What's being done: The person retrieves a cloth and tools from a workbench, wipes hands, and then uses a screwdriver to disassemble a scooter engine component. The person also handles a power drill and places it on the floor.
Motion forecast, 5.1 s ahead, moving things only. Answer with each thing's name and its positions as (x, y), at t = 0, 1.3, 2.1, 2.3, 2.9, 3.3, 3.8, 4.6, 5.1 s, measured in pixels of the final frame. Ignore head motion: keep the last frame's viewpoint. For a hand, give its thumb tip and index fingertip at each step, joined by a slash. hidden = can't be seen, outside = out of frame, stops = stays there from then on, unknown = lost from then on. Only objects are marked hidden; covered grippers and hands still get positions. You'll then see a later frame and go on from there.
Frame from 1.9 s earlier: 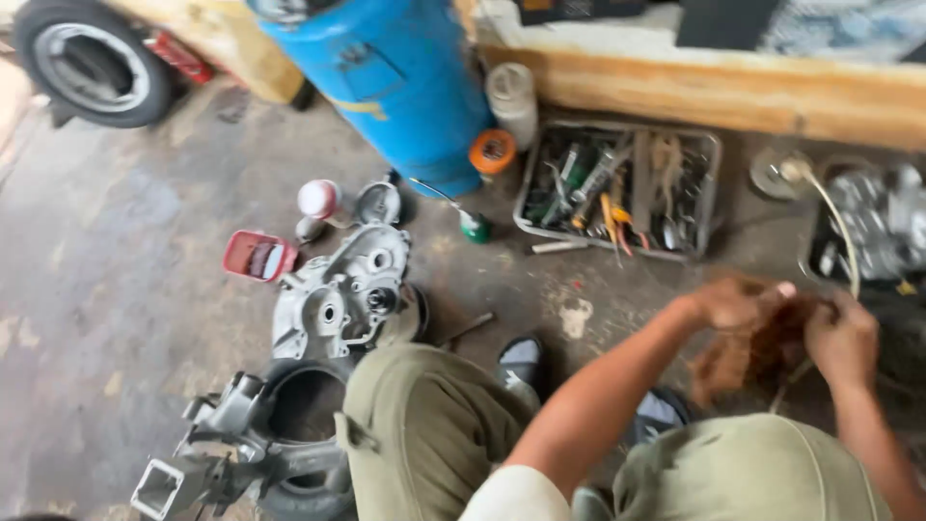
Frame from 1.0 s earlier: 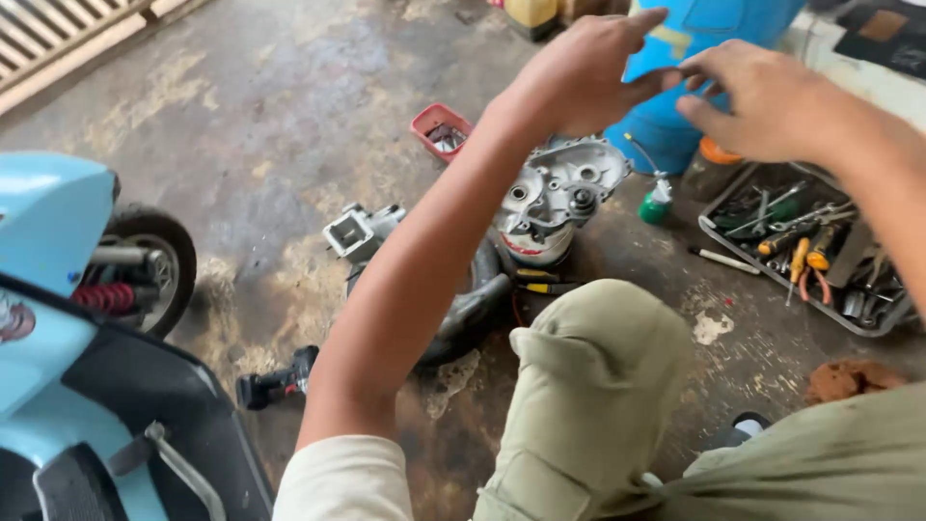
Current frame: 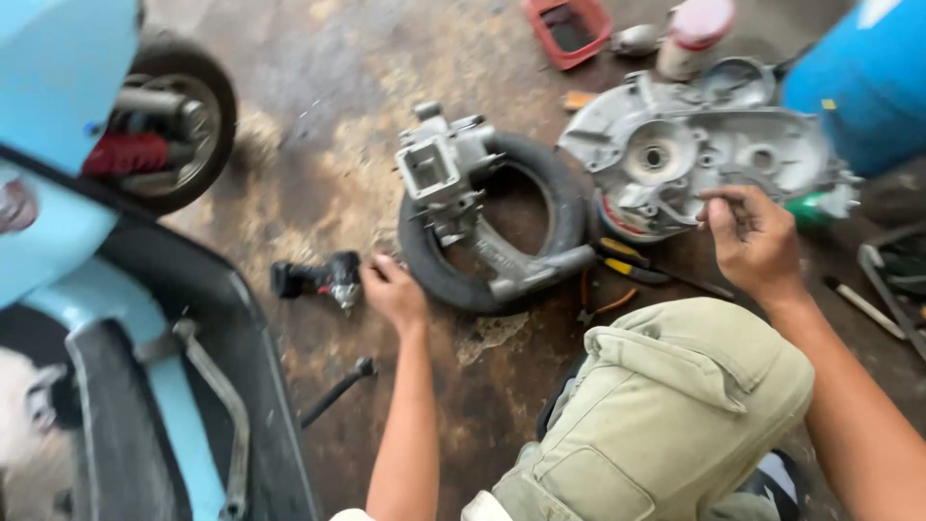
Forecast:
black battery pack with red button: hidden outside outside outside (244, 406) (227, 427) (221, 338) outside outside
cordless impact drill: (318, 278) (318, 278) (318, 278) (318, 278) (318, 278) (307, 286) (415, 327) outside outside
left hand: (380, 263)/(388, 263) (56, 403)/(42, 399) outside outside (289, 414)/(208, 389) (289, 426)/(200, 396) (234, 380)/(70, 300) outside outside
right hand: (713, 211)/(706, 203) (236, 374)/(213, 357) (5, 465)/outside (156, 296)/(136, 274) (344, 282)/(312, 288) (336, 280)/(327, 276) (472, 397)/(423, 352) outside outside

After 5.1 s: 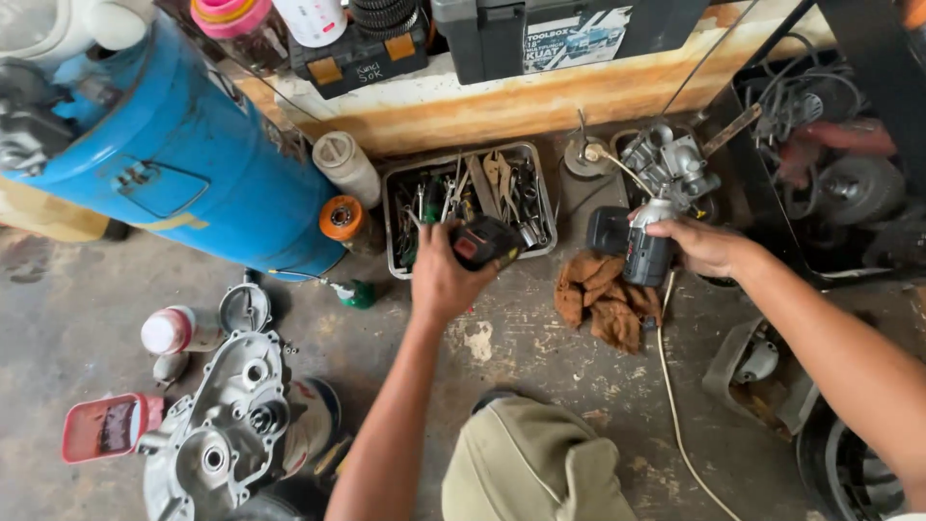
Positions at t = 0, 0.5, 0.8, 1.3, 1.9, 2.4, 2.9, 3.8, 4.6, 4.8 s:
brown cloth rag: (605, 300) (605, 300) (605, 300) (605, 300) (605, 300) (615, 319) (604, 327) (406, 361) (327, 350) (325, 338)
black battery pack with red button: (486, 243) (551, 270) (564, 278) (577, 280) (579, 276) (567, 276) stops
cordless impact drill: (639, 242) (621, 232) (618, 229) (624, 228) (625, 230) (618, 219) (609, 226) stops
green oil can: (356, 294) (356, 294) (356, 294) (356, 294) (356, 294) (356, 294) (356, 294) (356, 294) (354, 296) (372, 258)
left hand: (499, 273)/(460, 231) (561, 293)/(528, 264) (578, 305)/(544, 278) (588, 307)/(556, 285) (597, 314)/(559, 286) (604, 343)/(592, 341) (576, 330)/(590, 334) (385, 355)/(388, 345) (321, 342)/(327, 348) (320, 327)/(328, 332)
right hand: (646, 226)/(632, 220) (611, 212)/(618, 221) (606, 212)/(620, 220) (610, 213)/(623, 212) (615, 211)/(638, 207) (601, 242)/(640, 200) (607, 323)/(627, 292) (404, 316)/(395, 302) (354, 283)/(352, 277) (369, 243)/(363, 235)

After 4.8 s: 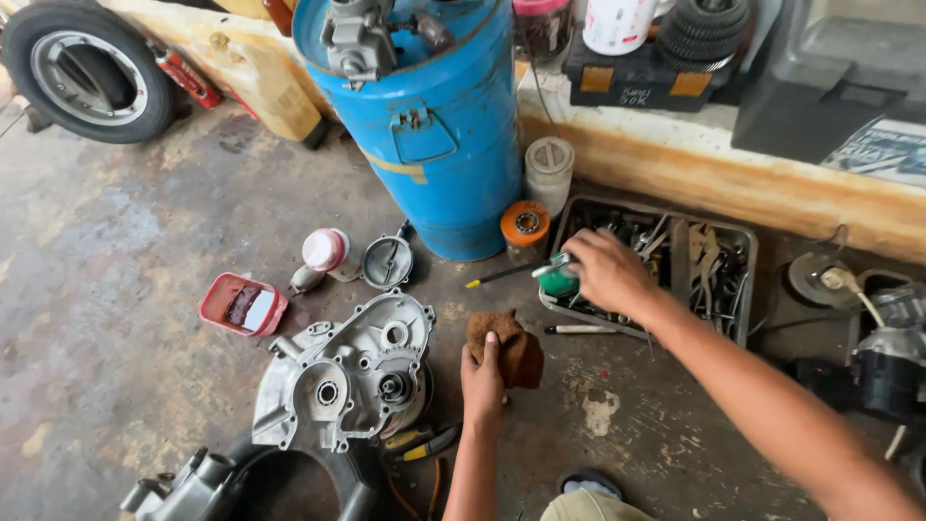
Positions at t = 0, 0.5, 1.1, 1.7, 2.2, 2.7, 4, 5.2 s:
brown cloth rag: (505, 349) (516, 326) (505, 306) (506, 321) (492, 397) (431, 483) outside (530, 439)
green oil can: (558, 278) (621, 231) (557, 164) (568, 141) stops
yellow and black utility knife: (431, 444) (431, 444) (431, 444) (431, 444) (431, 444) (431, 444) (440, 464) (598, 401)
orange-handled pliers: (420, 495) (420, 495) (420, 495) (420, 495) (420, 495) (420, 495) (420, 495) (532, 375)
left hand: (493, 329)/(487, 333) (508, 312)/(492, 317) (498, 301)/(481, 307) (499, 319)/(507, 319) (499, 373)/(503, 369) (468, 462)/(485, 447) outside (553, 422)/(537, 414)
right hand: (571, 265)/(568, 254) (644, 218)/(642, 206) (571, 146)/(554, 135) (587, 149)/(572, 120) (524, 384)/(524, 356) (500, 422)/(479, 392) (471, 462)/(448, 445) (576, 422)/(583, 438)

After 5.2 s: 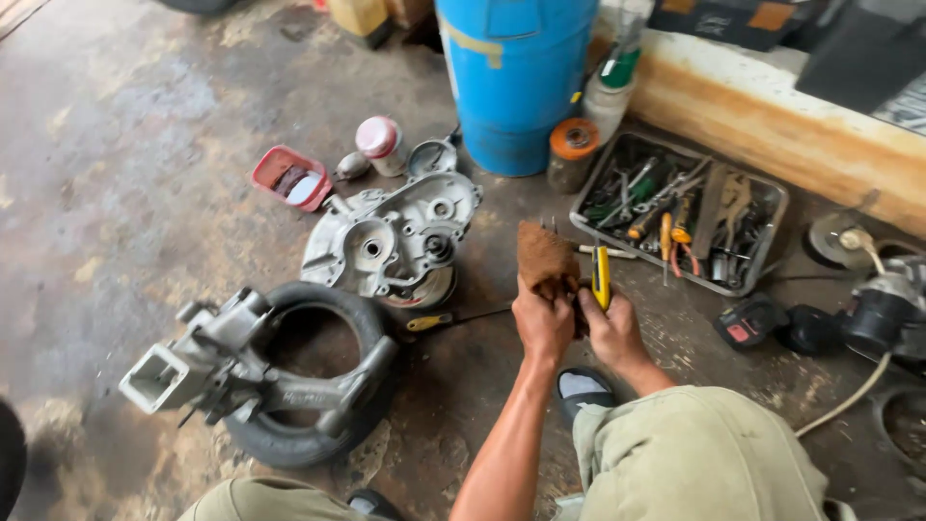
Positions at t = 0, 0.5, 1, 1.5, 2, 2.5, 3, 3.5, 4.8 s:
brown cloth rag: (547, 263) (573, 281) (528, 265) (529, 288) (567, 320) (567, 281) (552, 290) (597, 288) (537, 298)
yellow and black utility knife: (600, 275) (643, 289) (652, 270) (616, 298) (612, 291) (637, 277) (695, 184) (667, 241) (664, 227)
orange-handled pliers: (551, 232) (605, 253) (612, 245) (531, 247) (588, 268) (659, 226) (661, 205) (677, 198) (677, 198)
left hand: (558, 292)/(545, 284) (579, 275)/(580, 295) (539, 269)/(540, 285) (537, 290)/(544, 286) (572, 297)/(572, 308) (580, 291)/(575, 321) (558, 279)/(566, 303) (593, 253)/(583, 275) (531, 266)/(527, 286)
right hand: (578, 292)/(581, 309) (618, 299)/(616, 322) (622, 285)/(614, 287) (618, 300)/(601, 299) (587, 314)/(597, 305) (600, 293)/(616, 294) (676, 210)/(696, 203) (642, 269)/(649, 266) (609, 270)/(607, 266)

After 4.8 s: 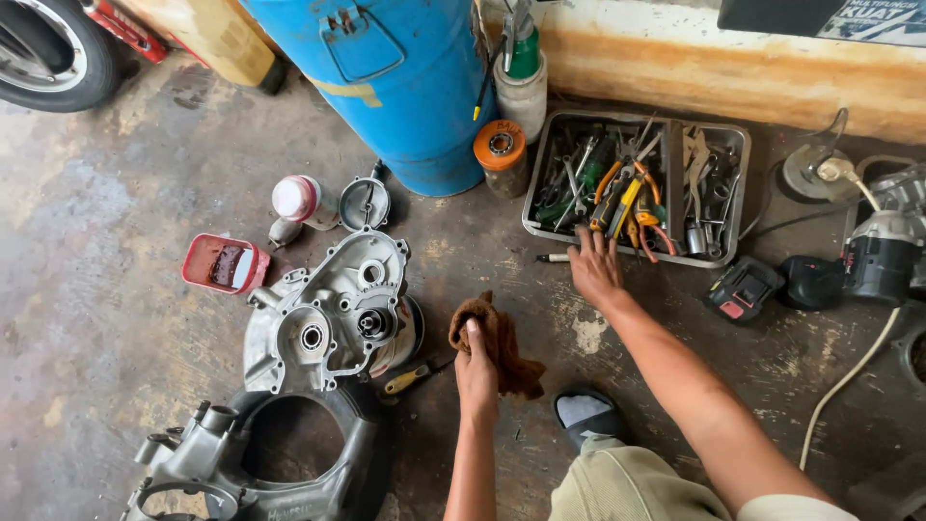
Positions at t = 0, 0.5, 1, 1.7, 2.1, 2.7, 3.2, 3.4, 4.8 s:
brown cloth rag: (492, 342) (500, 305) (484, 295) (439, 226) outside hidden hidden hidden hidden
white marker pen: (557, 258) (542, 321) (513, 298) (482, 250) hidden hidden hidden hidden hidden
left hand: (472, 316)/(482, 325) (516, 325)/(509, 320) (482, 284)/(489, 288) (454, 224)/(477, 252) unknown
right hand: (578, 258)/(574, 254) (544, 336)/(541, 322) (519, 314)/(518, 302) (513, 324)/(481, 262) unknown

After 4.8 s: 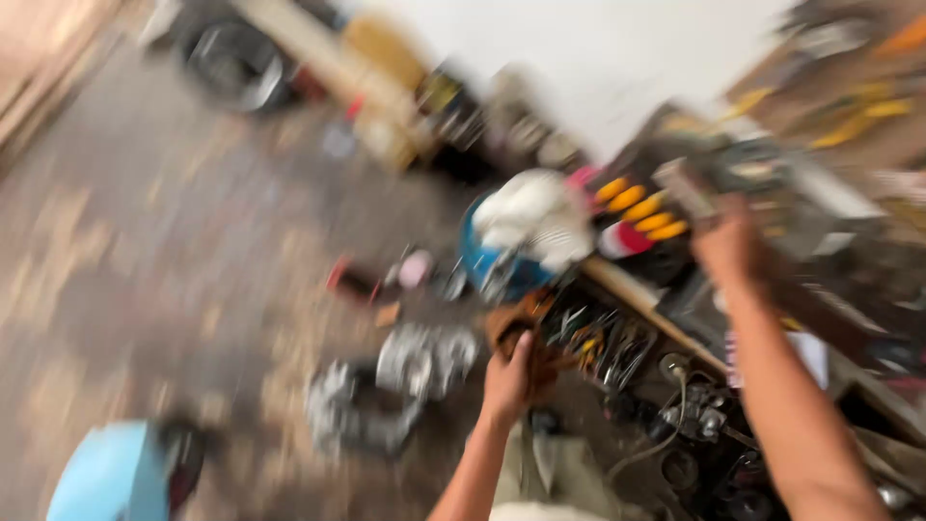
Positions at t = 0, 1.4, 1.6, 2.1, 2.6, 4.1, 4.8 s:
brown cloth rag: (521, 333) (325, 397) (327, 380) (337, 382) (378, 368) (577, 226) (600, 235)
small clear box with orange insert: (388, 313) (388, 313) (386, 323) (389, 321) (430, 338) (691, 86) (705, 78)
long white and red box: (686, 191) hidden hidden hidden hidden (692, 134) (692, 134)
left hand: (522, 340)/(528, 345) (322, 398)/(333, 392) (321, 379)/(329, 376) (333, 382)/(339, 378) (384, 371)/(396, 376) (581, 222)/(585, 229) (602, 229)/(603, 241)
right hand: (706, 219)/(719, 205) (383, 325)/(383, 319) (393, 321)/(391, 311) (400, 323)/(391, 310) (437, 354)/(433, 324) (700, 109)/(704, 98) (701, 93)/(714, 88)

